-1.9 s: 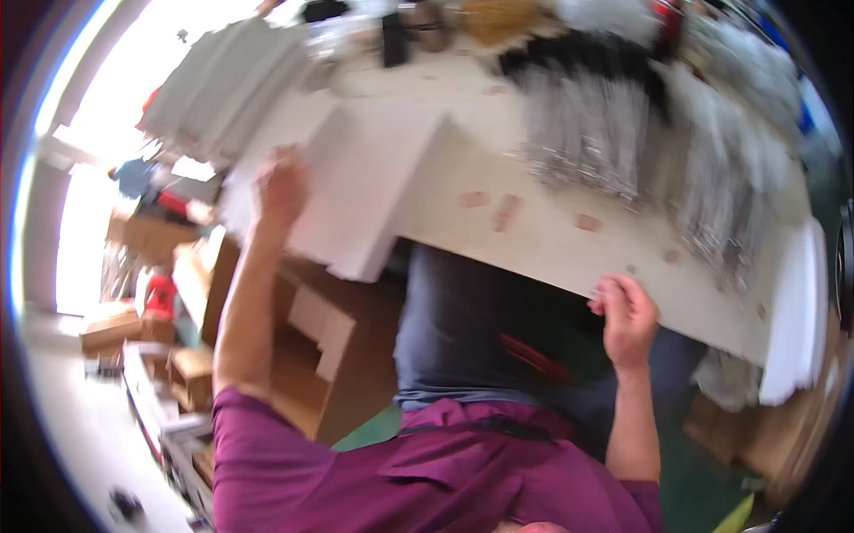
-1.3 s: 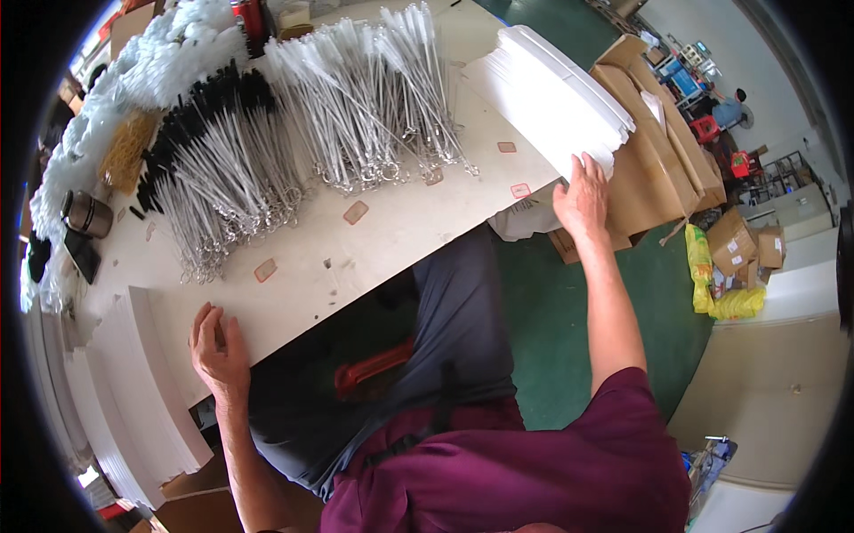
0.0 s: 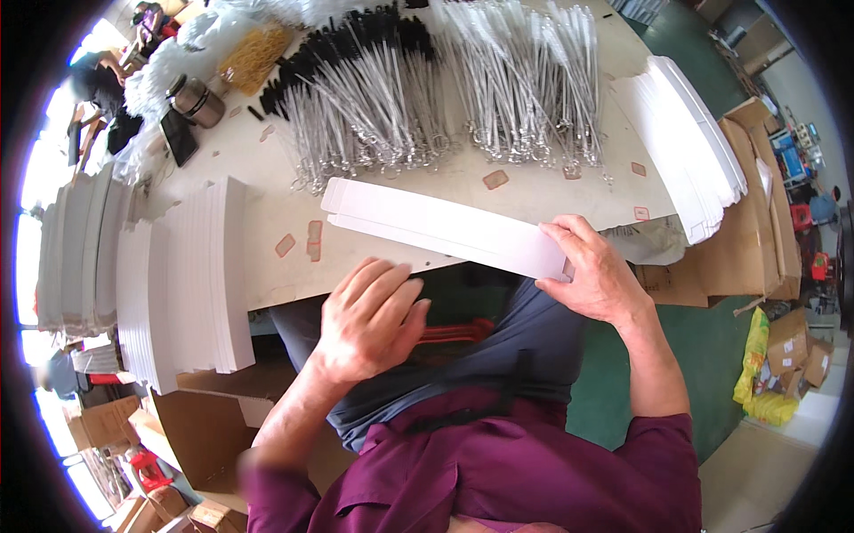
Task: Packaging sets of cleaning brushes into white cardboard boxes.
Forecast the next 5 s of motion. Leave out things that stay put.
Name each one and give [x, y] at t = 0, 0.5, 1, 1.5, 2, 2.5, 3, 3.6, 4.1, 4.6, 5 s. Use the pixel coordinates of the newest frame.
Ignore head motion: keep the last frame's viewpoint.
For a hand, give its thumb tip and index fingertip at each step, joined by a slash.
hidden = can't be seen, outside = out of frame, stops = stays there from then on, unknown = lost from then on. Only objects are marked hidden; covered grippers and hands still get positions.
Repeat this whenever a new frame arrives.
long white cardboard box: [447, 229] [411, 267] [371, 273] [367, 276] [372, 275] [381, 279] [413, 266] [411, 252] [412, 244] [422, 251] [430, 267]
left hand: [416, 304]/[418, 282] [464, 296]/[468, 233] [433, 277]/[438, 225] [427, 281]/[435, 230] [430, 287]/[437, 235] [443, 288]/[444, 240] [400, 295]/[388, 239] [401, 282]/[384, 227] [410, 269]/[390, 223] [397, 294]/[373, 233] [365, 303]/[342, 256]
right hand: [545, 281]/[547, 227] [512, 292]/[502, 242] [484, 274]/[499, 232] [488, 262]/[486, 246] [493, 252]/[479, 254] [481, 284]/[474, 226] [491, 281]/[484, 228] [466, 266]/[455, 217] [468, 252]/[454, 215] [483, 259]/[479, 206] [522, 255]/[512, 213]

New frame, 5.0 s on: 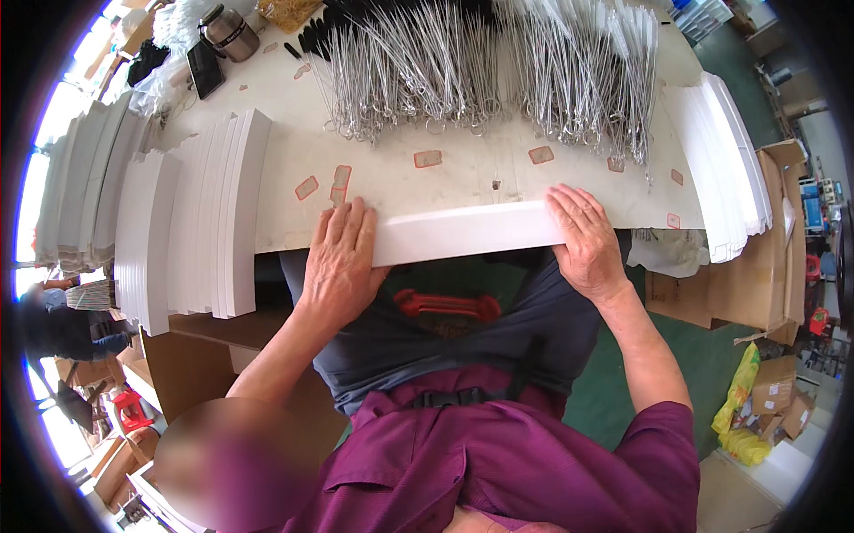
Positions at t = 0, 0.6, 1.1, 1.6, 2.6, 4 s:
long white cardboard box: [460, 231] [404, 272] [409, 292] [412, 300] [433, 298] [433, 291]
left hand: [385, 258]/[370, 206] [434, 285]/[417, 239] [449, 293]/[446, 227] [456, 295]/[456, 235] [456, 295]/[441, 248] [445, 294]/[433, 245]
right hand: [553, 235]/[553, 191] [498, 250]/[510, 209] [463, 267]/[462, 263] [463, 271]/[465, 269] [460, 263]/[461, 263] [437, 281]/[443, 241]

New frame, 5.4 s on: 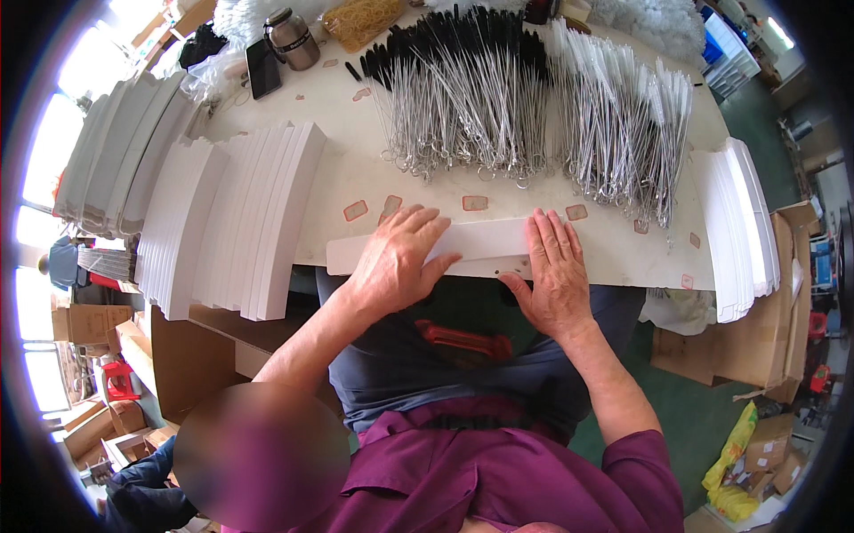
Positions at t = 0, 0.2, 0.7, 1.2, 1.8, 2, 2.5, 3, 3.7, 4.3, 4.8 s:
set of black-bristled brushes: hidden hidden [476, 107] [487, 118] [493, 83] [487, 78] [413, 66] [450, 157] [496, 290] [495, 282] [507, 287]
left hand: [450, 253]/[446, 215] [480, 200]/[470, 177] [508, 175]/[501, 151] [507, 186]/[504, 184] [488, 141]/[490, 132] [477, 135]/[479, 126] [243, 76]/[266, 64] [192, 94]/[223, 78] [505, 185]/[510, 193] [500, 197]/[499, 203] [523, 219]/[519, 218]
right hand: [504, 273]/[534, 218] [506, 274]/[537, 218] [502, 272]/[534, 220] [500, 272]/[532, 221] [501, 208]/[522, 161] [461, 166]/[472, 113] [458, 159]/[481, 107] [556, 259]/[559, 223] [505, 261]/[488, 247] [501, 276]/[501, 264] [530, 227]/[524, 220]

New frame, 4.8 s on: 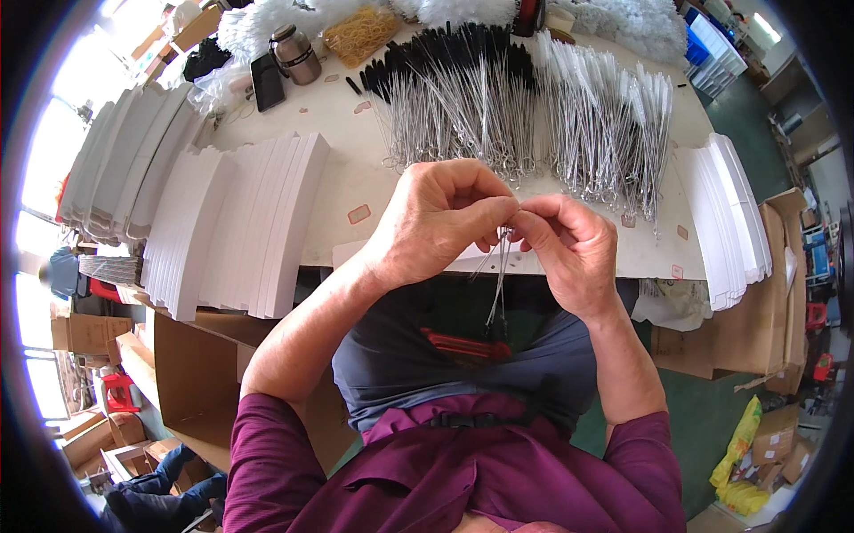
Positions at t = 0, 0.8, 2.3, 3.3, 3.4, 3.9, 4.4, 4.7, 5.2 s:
set of black-bristled brushes: [500, 273] [486, 264] [490, 251] [527, 281] [533, 267] [636, 242] [662, 226] [658, 232] [671, 230]
left hand: [511, 209]/[508, 210] [498, 238]/[493, 234] [446, 166]/[456, 171] [461, 291]/[462, 284] [461, 284]/[461, 282] [554, 296]/[548, 300] [610, 234]/[609, 217] [596, 228]/[600, 213] [610, 209]/[603, 212]
right hand: [518, 218]/[513, 213] [529, 214]/[528, 217] [496, 268]/[479, 268] [524, 285]/[528, 282] [527, 277]/[536, 271] [632, 244]/[601, 243] [661, 227]/[638, 230] [655, 233]/[632, 234] [668, 229]/[643, 229]

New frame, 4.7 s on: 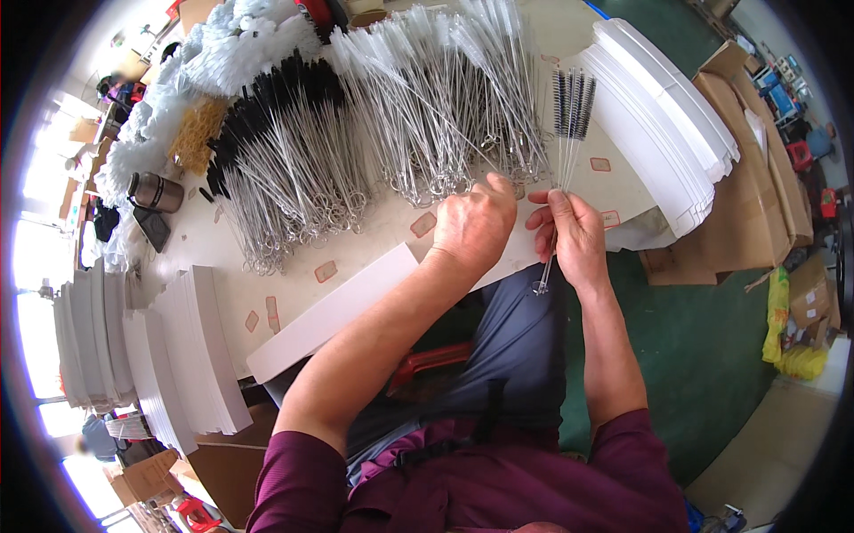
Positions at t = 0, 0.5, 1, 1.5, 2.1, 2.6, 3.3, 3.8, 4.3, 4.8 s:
set of black-bristled brushes: [562, 184] [576, 176] [533, 140] [513, 149] [296, 237] [289, 245] [221, 260] [259, 312] [343, 317] [355, 329]
set of white-bristled brushes: hidden [431, 130] [394, 234] [249, 307] [317, 427] [259, 414] [246, 418] [269, 386] [328, 349] [346, 343]
left hand: [487, 212]/[484, 193] [477, 195]/[470, 203] [338, 301]/[346, 278] [114, 256]/[130, 241] [210, 330]/[220, 331] [193, 342]/[201, 341] [170, 412]/[180, 416] [153, 337]/[163, 341] [217, 283]/[223, 295] [243, 274]/[249, 281]
right hand: [557, 189]/[532, 200] [569, 179]/[541, 190] [528, 135]/[505, 153] [511, 151]/[488, 171] [312, 285]/[307, 309] [313, 301]/[314, 315] [238, 308]/[249, 325] [283, 342]/[287, 372] [358, 342]/[359, 360] [376, 359]/[363, 359]

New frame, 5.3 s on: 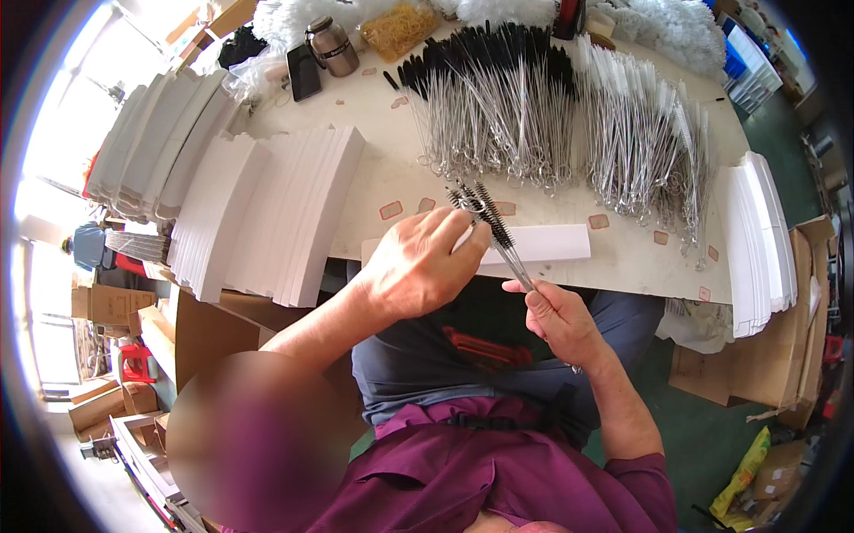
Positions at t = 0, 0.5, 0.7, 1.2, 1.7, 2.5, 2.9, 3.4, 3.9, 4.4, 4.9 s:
long white cardboard box: [478, 247] [476, 249] [466, 254] [329, 153] [327, 174] [339, 180] [354, 190] [381, 203] [376, 248] [406, 297] [410, 339]
set of black-bristled brushes: [518, 270] [571, 278] [583, 283] [530, 296] [497, 299] [497, 307] [503, 298] [492, 292] [499, 302] [506, 313] [513, 323]
set of white-bristled brushes: [514, 273] [567, 279] [579, 284] [523, 302] [492, 309] [492, 313] [499, 303] [490, 298] [497, 308] [504, 319] [511, 329]
left hand: [471, 250]/[477, 234] [447, 272]/[439, 223] [424, 274]/[420, 243] [358, 167]/[383, 164] [361, 176]/[385, 166] [367, 185]/[393, 176] [385, 195]/[413, 189] [413, 217]/[441, 212] [413, 245]/[452, 239] [469, 375]/[471, 344] [457, 346]/[463, 304]
right hand: [529, 294]/[507, 285] [582, 291]/[561, 296] [592, 298]/[573, 306] [548, 322]/[527, 335] [511, 328]/[505, 332] [513, 328]/[509, 340] [520, 315]/[519, 331] [499, 307]/[502, 313] [481, 281]/[483, 261] [491, 322]/[510, 304] [507, 296]/[528, 271]

